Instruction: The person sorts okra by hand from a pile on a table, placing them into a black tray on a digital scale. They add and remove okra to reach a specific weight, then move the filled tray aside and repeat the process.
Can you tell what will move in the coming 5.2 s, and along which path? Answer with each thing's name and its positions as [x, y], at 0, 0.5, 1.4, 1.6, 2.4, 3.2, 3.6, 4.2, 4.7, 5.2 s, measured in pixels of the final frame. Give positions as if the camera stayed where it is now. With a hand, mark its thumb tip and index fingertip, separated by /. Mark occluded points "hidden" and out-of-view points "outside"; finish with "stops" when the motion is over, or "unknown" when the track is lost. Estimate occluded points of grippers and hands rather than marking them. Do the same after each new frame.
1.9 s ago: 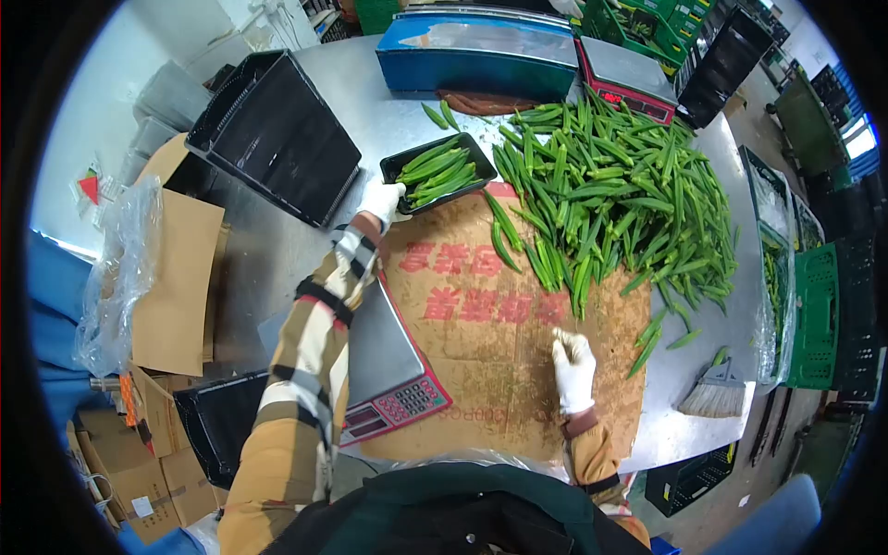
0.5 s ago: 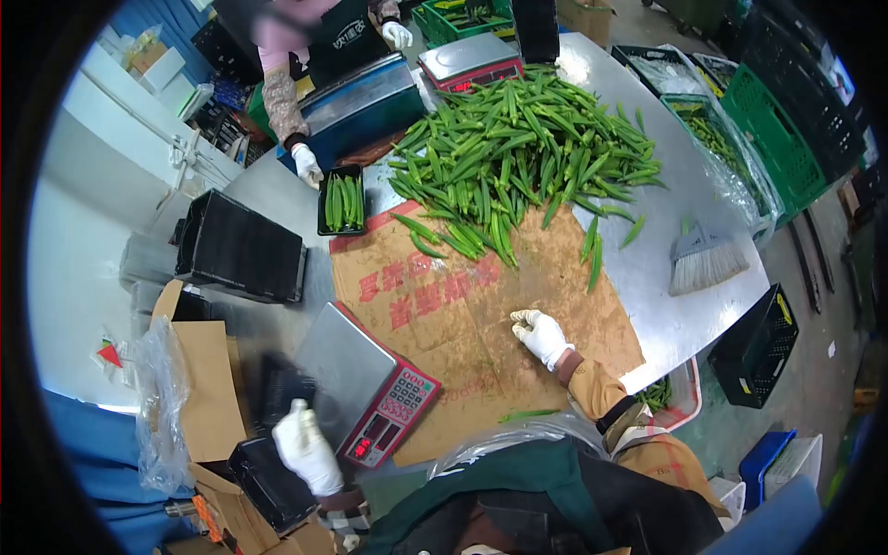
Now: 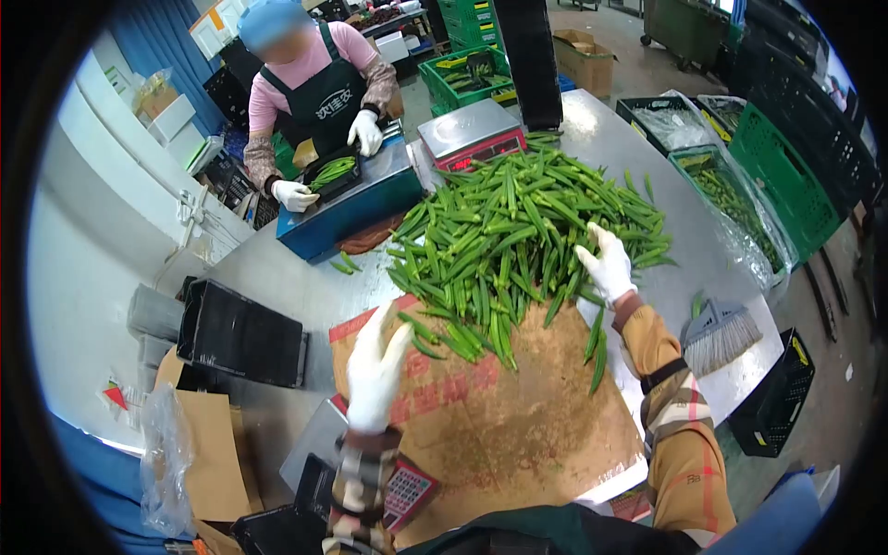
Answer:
bunch of okra pods: hidden hidden hidden hidden hidden hidden hidden [624, 437] [609, 469] [639, 458]
loose heap of okra pods: [499, 222] [515, 242] [533, 411] [542, 440] stops
left hand: [406, 332]/[388, 305] [516, 234]/[484, 194] [510, 483]/[498, 439] [495, 489]/[492, 469] [495, 506]/[498, 489] [545, 495]/[548, 475] [549, 441]/[547, 433] [548, 478]/[557, 473] [580, 497]/[589, 499] [494, 443]/[498, 439]
right hand: [578, 251]/[591, 226] [520, 212]/[540, 180] [577, 453]/[553, 427] [589, 468]/[562, 449] [514, 415]/[508, 407] [685, 470]/[696, 449] [579, 431]/[590, 410] [619, 459]/[617, 444] [607, 468]/[603, 454] [625, 463]/[626, 447]

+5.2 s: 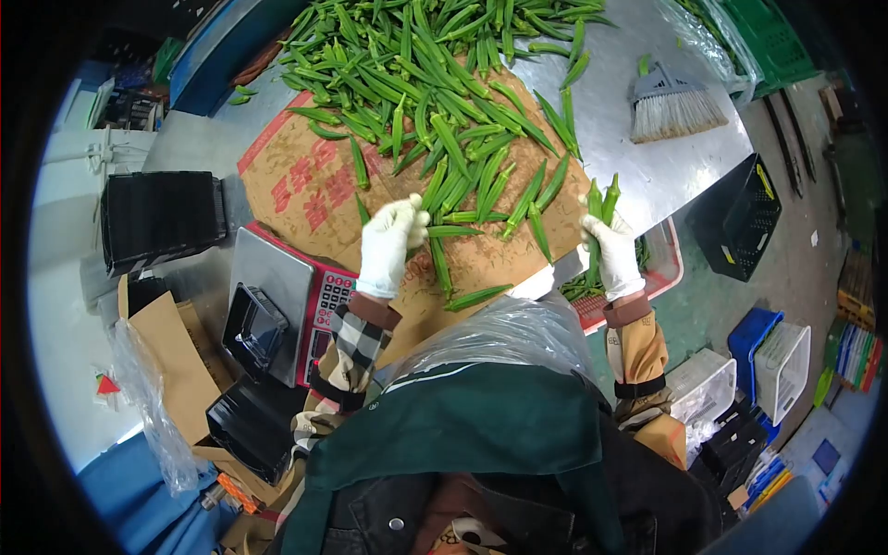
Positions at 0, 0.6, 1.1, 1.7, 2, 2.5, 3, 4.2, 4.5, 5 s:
bunch of okra pods: [601, 215] [585, 206] [537, 177] [526, 178] [507, 230] [588, 236] [684, 260] [406, 260] [274, 305] [226, 348]
small handful of okra pods: [444, 191] [436, 195] [409, 221] [423, 215] [464, 203] [540, 201] [519, 224] hidden hidden hidden
left hand: [410, 203]/[418, 201] [433, 220]/[421, 203] [419, 233]/[427, 214] [434, 248]/[451, 220] [485, 226]/[485, 198] [563, 230]/[564, 206] [514, 243]/[508, 231] [392, 270]/[375, 251] [269, 317]/[255, 301] [229, 355]/[210, 333]
right hand: [584, 220]/[581, 201] [570, 218]/[575, 197] [529, 196]/[544, 166] [522, 185]/[503, 161] [486, 244]/[497, 210] [563, 247]/[579, 218] [658, 270]/[678, 226] [412, 272]/[408, 254] [282, 314]/[280, 303] [235, 342]/[244, 337]

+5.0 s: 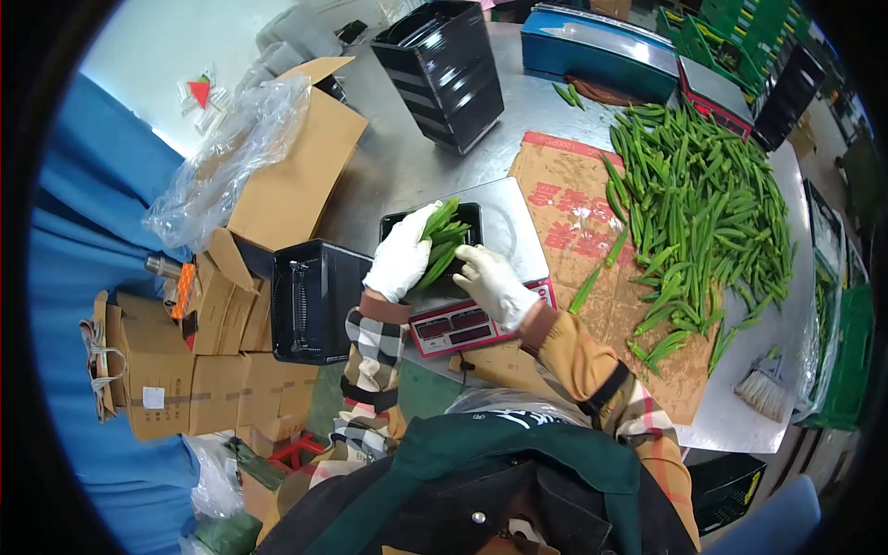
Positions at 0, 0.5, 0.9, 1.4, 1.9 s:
black plastic tray: [431, 247] [431, 247] [431, 245] [465, 231] [466, 235]
bunch of okra pods: [443, 239] [418, 246] [418, 246] [459, 228] [466, 237]
single okra pod: hidden [323, 231] [345, 237] stops
left hand: [424, 243]/[433, 209] [340, 236]/[335, 220] [362, 244]/[362, 232] [470, 254]/[465, 233] [393, 250]/[389, 239]
right hand: [457, 247]/[467, 253] [531, 281]/[520, 276] [484, 274]/[489, 262] [521, 254]/[523, 247] [591, 308]/[588, 298]

